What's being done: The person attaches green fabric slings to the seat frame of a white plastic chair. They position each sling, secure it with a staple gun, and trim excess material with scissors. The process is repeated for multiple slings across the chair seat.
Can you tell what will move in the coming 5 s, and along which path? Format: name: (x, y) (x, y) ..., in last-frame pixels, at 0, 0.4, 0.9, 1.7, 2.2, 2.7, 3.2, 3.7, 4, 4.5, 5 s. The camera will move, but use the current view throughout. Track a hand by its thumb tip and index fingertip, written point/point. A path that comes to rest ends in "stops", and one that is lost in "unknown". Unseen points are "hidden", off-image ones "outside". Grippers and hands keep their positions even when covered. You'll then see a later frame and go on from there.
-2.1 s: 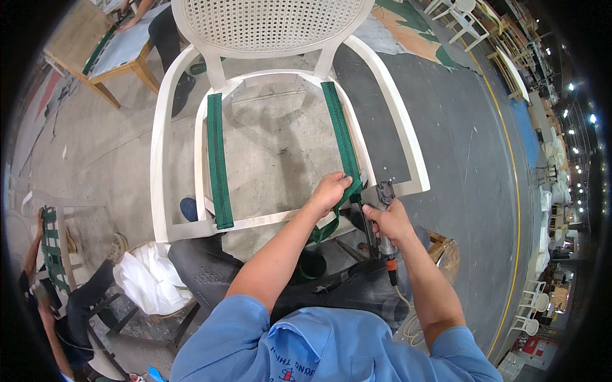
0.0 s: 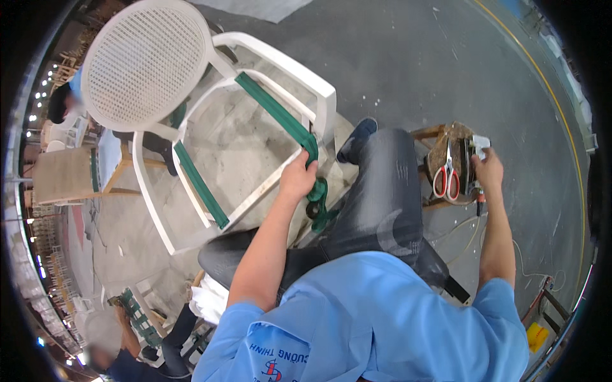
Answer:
red-handled scissors: (447, 176) (449, 175) (415, 162) (332, 145) (333, 144) (323, 147) (439, 174) (451, 170) (450, 173) stops
long green webbing strap: (317, 191) (314, 184) (308, 173) (311, 175) (311, 173) (309, 173) (296, 187) (291, 211) (302, 206) (293, 205) (223, 197)
left hand: (318, 162)/(312, 153) (302, 146)/(311, 146) (277, 139)/(290, 141) (286, 136)/(289, 143) (295, 132)/(297, 140) (285, 135)/(290, 140) (250, 184)/(249, 188) (267, 190)/(267, 194) (283, 186)/(282, 192) (278, 194)/(276, 199) (191, 178)/(205, 169)
right hand: (472, 157)/(483, 152) (446, 183)/(460, 160) (422, 168)/(414, 142) (345, 148)/(337, 136) (345, 156)/(340, 137) (337, 157)/(332, 144) (428, 169)/(442, 156) (447, 173)/(459, 156) (447, 174)/(459, 160) (445, 176)/(456, 162) (367, 172)/(364, 146)

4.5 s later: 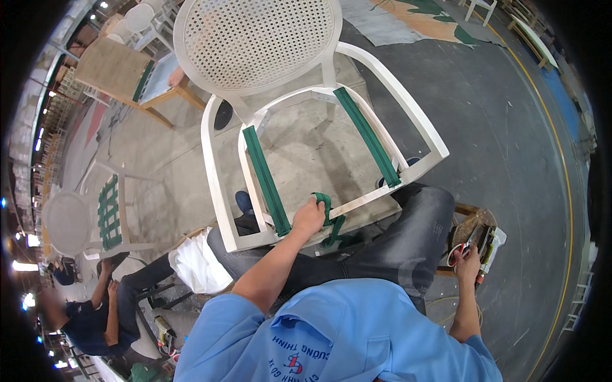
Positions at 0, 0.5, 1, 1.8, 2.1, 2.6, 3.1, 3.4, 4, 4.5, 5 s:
long green webbing strap: (329, 216) (315, 187) (268, 144) (337, 147) (345, 223) (340, 204) (359, 186) (361, 195) (340, 202) (331, 190) (326, 162)
left hand: (323, 200)/(316, 203) (297, 154)/(309, 152) (142, 95)/(160, 77) (213, 111)/(238, 110) (329, 193)/(358, 207) (339, 206)/(341, 201) (341, 249)/(340, 235) (340, 198)/(348, 191) (332, 179)/(335, 181) (319, 167)/(321, 168) (306, 128)/(303, 126)
right hand: (458, 251)/(471, 244) (413, 221)/(419, 200) (322, 216)/(316, 213) (422, 228)/(402, 228) (355, 256)/(354, 252) (359, 189)/(338, 199) (359, 159)/(344, 163) (348, 200)/(339, 200) (349, 183)/(347, 172) (335, 163)/(331, 156) (316, 120)/(313, 117)

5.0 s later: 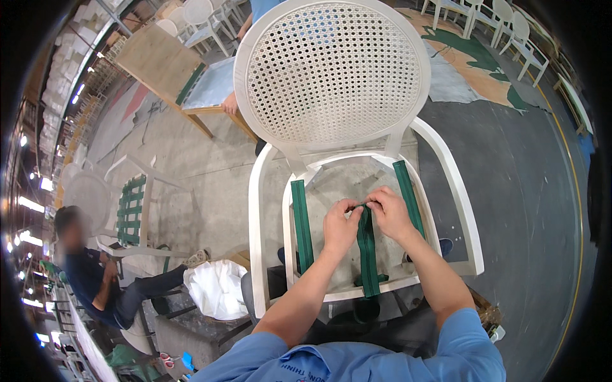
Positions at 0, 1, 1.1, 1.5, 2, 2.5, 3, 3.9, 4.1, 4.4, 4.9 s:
grey pneumatic staple gun: (496, 333) hidden hidden hidden hidden hidden hidden (494, 353) (488, 336) (508, 333) (542, 297)
long green webbing strap: (367, 250) (359, 229) (358, 230) (357, 227) (358, 226) (356, 226) (357, 228) (363, 233) (343, 231) (355, 226) (361, 221)
left hand: (356, 208)/(353, 204) (340, 157)/(344, 161) (340, 157)/(343, 161) (339, 158)/(343, 161) (339, 157)/(343, 161) (337, 157)/(342, 161) (338, 159)/(342, 163) (324, 148)/(323, 149) (333, 149)/(326, 150) (340, 152)/(337, 159) (339, 150)/(342, 158)
right hand: (368, 204)/(366, 200) (346, 157)/(347, 155) (346, 157)/(347, 154) (352, 170)/(347, 159) (350, 166)/(344, 157) (349, 166)/(344, 157) (348, 167)/(343, 157) (494, 326)/(493, 329) (484, 340)/(488, 337) (507, 335)/(514, 331) (552, 287)/(546, 279)

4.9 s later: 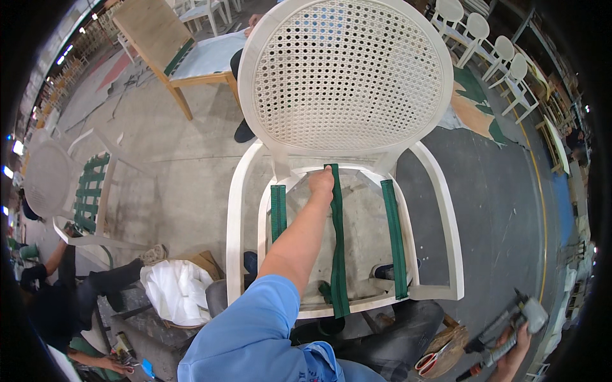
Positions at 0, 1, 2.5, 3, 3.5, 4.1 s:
grey pneumatic staple gun: (512, 329) (351, 186) (345, 185) (347, 186) (365, 193) (485, 360)
long green webbing strap: (338, 239) (343, 252) (345, 246) (345, 246) (346, 241) (345, 250)
left hand: (328, 163)/(328, 172) (336, 168)/(339, 177) (337, 173)/(342, 174) (335, 172)/(339, 173) (336, 175)/(337, 176) (342, 218)/(345, 218)
right hand: (521, 321)/(515, 314) (341, 173)/(344, 177) (333, 175)/(336, 179) (335, 175)/(339, 180) (350, 185)/(356, 186) (493, 350)/(488, 349)

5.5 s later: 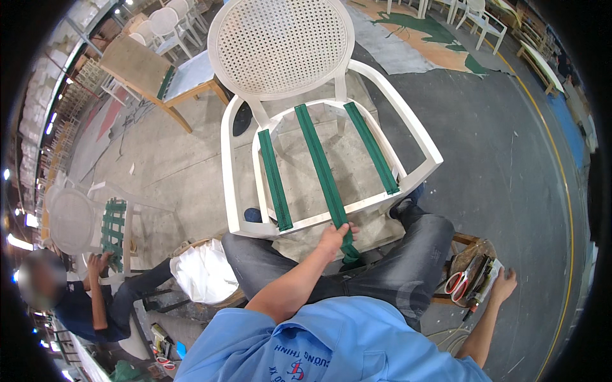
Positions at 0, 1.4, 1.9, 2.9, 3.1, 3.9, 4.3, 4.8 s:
left hand: (350, 223)/(356, 225) (346, 225)/(328, 222) (347, 222)/(326, 223) (348, 223)/(327, 224) (347, 225)/(328, 223) (346, 229)/(327, 225) (347, 230)/(331, 223) (346, 229)/(334, 221)
right hand: (504, 264)/(512, 265) (342, 234)/(341, 232) (350, 225)/(353, 226) (351, 197)/(343, 201) (350, 202)/(343, 206) (354, 221)/(349, 226) (348, 222)/(344, 226) (346, 224)/(343, 228)

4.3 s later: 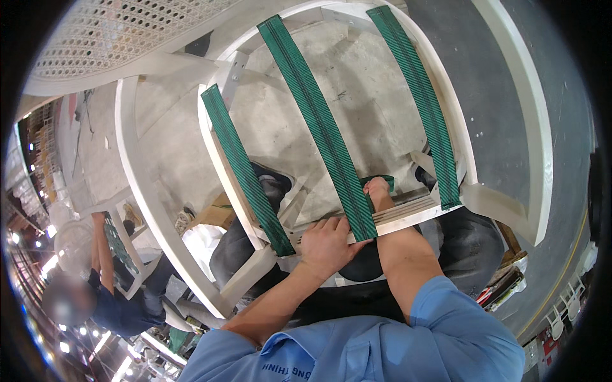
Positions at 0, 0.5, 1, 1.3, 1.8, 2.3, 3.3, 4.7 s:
grey pneumatic staple gun: (510, 286) (510, 286) (510, 286) (510, 286) (510, 286) (510, 286) (510, 286) (519, 327)
long green webbing strap: (323, 129) (322, 131) (319, 130) (312, 134) (301, 136) (295, 136) (324, 126) (337, 115)
left hand: (370, 241)/(346, 226) (369, 240)/(351, 223) (368, 240)/(350, 223) (363, 240)/(353, 224) (358, 242)/(350, 229) (338, 191)/(338, 199) (364, 164)/(364, 173) (367, 149)/(373, 160)
right hand: (367, 171)/(362, 179) (364, 172)/(360, 179) (360, 171)/(357, 178) (357, 168)/(354, 174) (349, 171)/(349, 182) (348, 163)/(343, 168) (390, 225)/(397, 231) (530, 313)/(530, 306)

